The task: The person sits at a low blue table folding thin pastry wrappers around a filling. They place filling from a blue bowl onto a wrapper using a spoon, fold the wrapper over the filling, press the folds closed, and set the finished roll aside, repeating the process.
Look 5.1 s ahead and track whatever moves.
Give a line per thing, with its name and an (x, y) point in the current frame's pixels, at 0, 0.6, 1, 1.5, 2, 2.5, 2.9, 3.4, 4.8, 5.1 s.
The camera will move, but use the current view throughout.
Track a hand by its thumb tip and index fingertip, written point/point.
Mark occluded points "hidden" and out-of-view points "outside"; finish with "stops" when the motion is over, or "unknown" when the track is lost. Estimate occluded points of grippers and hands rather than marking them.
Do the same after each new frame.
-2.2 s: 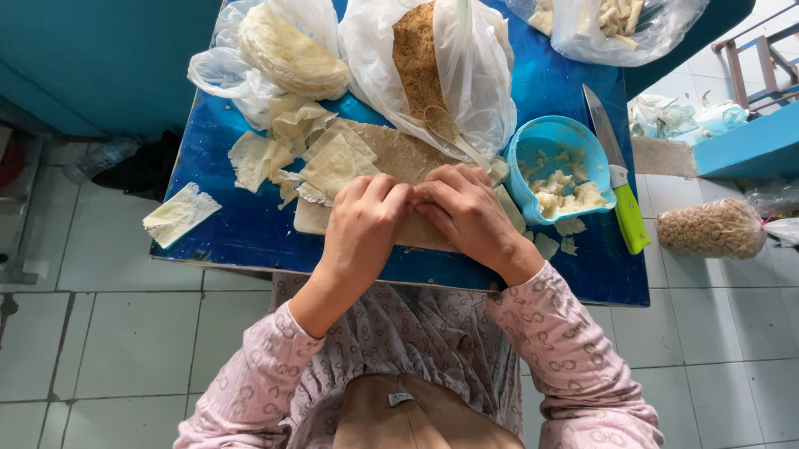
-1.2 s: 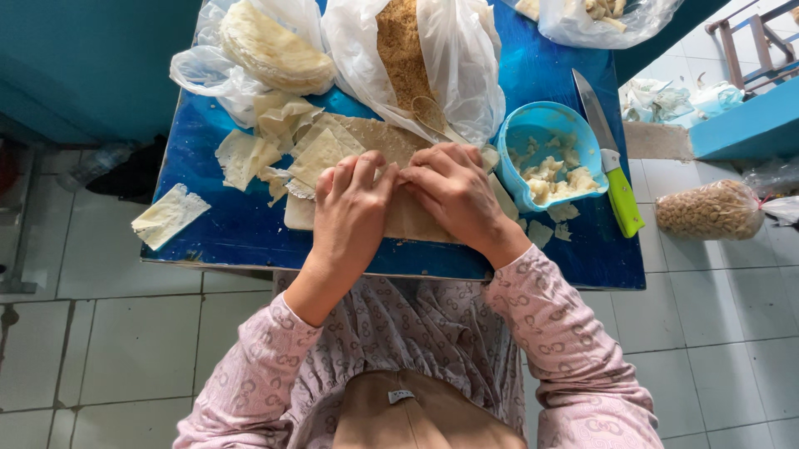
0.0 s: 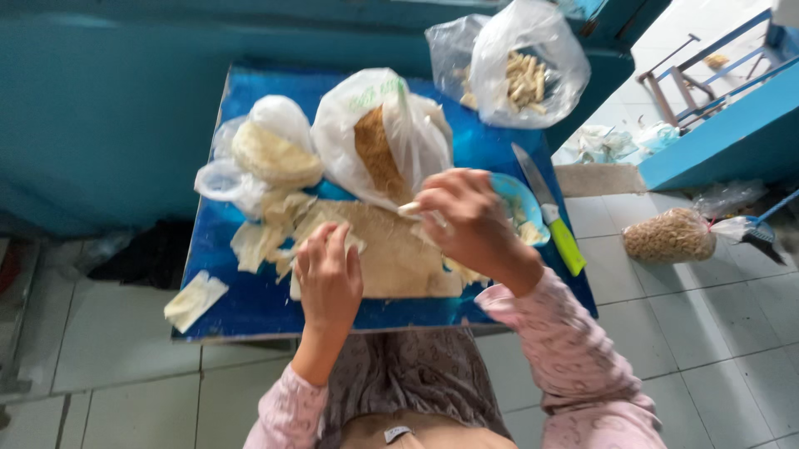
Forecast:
triangular pastry wrapper piece: hidden (441, 239) (441, 239) (441, 239) (432, 241) (414, 271) (393, 263) stops
thin pale pastry wrapper piece: hidden hidden hidden hidden hidden hidden hidden hidden (414, 278) (394, 285)
left hand: (355, 251)/(345, 225) (340, 258)/(333, 242) (311, 260)/(301, 243) (308, 269)/(299, 258) (375, 263)/(373, 242) (404, 263)/(407, 256) (389, 280)/(382, 281) (402, 283)/(404, 268) (412, 294)/(402, 269) (391, 301)/(393, 289)
right hand: (430, 212)/(422, 207) (559, 43)/(558, 28) (364, 267)/(362, 260) (454, 262)/(454, 256) (439, 255)/(443, 251) (428, 265)/(419, 246) (446, 260)/(443, 248) (436, 264)/(441, 260) (429, 273)/(429, 266) (409, 286)/(399, 259)

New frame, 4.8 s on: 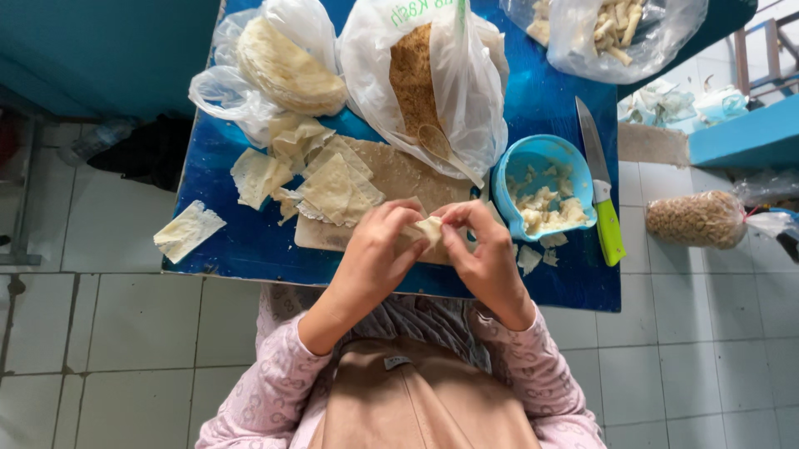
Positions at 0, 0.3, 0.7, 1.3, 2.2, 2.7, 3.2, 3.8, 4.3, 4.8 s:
thin pale pastry wrapper piece: (428, 229) (405, 233) (382, 254) (449, 302) (409, 231) stops
translucent plastic spoon: (449, 155) (449, 155) (449, 155) (449, 155) (449, 155) (449, 155) (449, 155) (449, 155) (449, 155) (444, 117)
left hand: (422, 244)/(417, 217) (399, 248)/(404, 235) (384, 260)/(384, 252) (356, 218)/(352, 211) (391, 231)/(386, 224) (391, 228)/(385, 219) (384, 219)/(377, 198) (394, 221)/(382, 214) (397, 220)/(386, 218) (399, 223)/(392, 219)
right hand: (445, 225)/(446, 218) (421, 236)/(414, 205) (407, 257)/(406, 241) (464, 289)/(458, 281) (422, 241)/(427, 236) (513, 248)/(521, 235) (510, 248)/(519, 235) (437, 232)/(411, 200) (465, 180)/(479, 166) (459, 127)/(455, 121)

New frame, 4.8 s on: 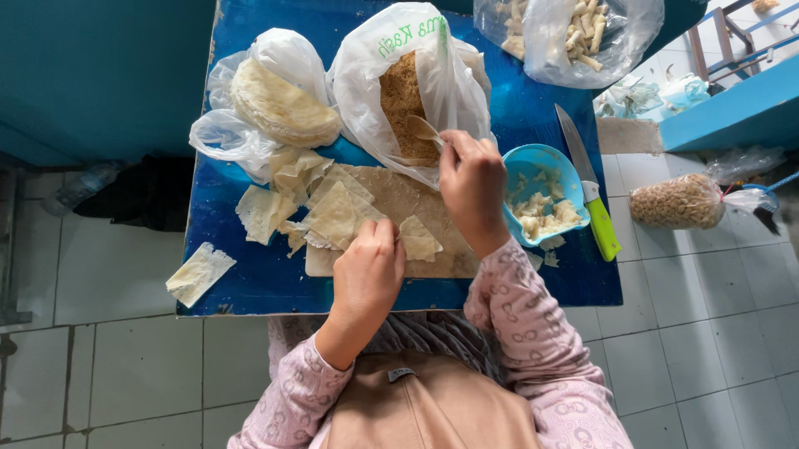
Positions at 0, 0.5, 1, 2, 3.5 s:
translucent plastic spoon: (434, 136) (433, 133) (439, 153) (425, 174) (411, 151)
left hand: (400, 241)/(392, 237) (399, 239)/(391, 239) (396, 238)/(387, 236) (400, 242)/(397, 240) (394, 257)/(400, 239)
right hand: (447, 143)/(443, 136) (461, 133)/(452, 133) (471, 156)/(461, 154) (445, 215)/(438, 200) (431, 270)/(423, 249)

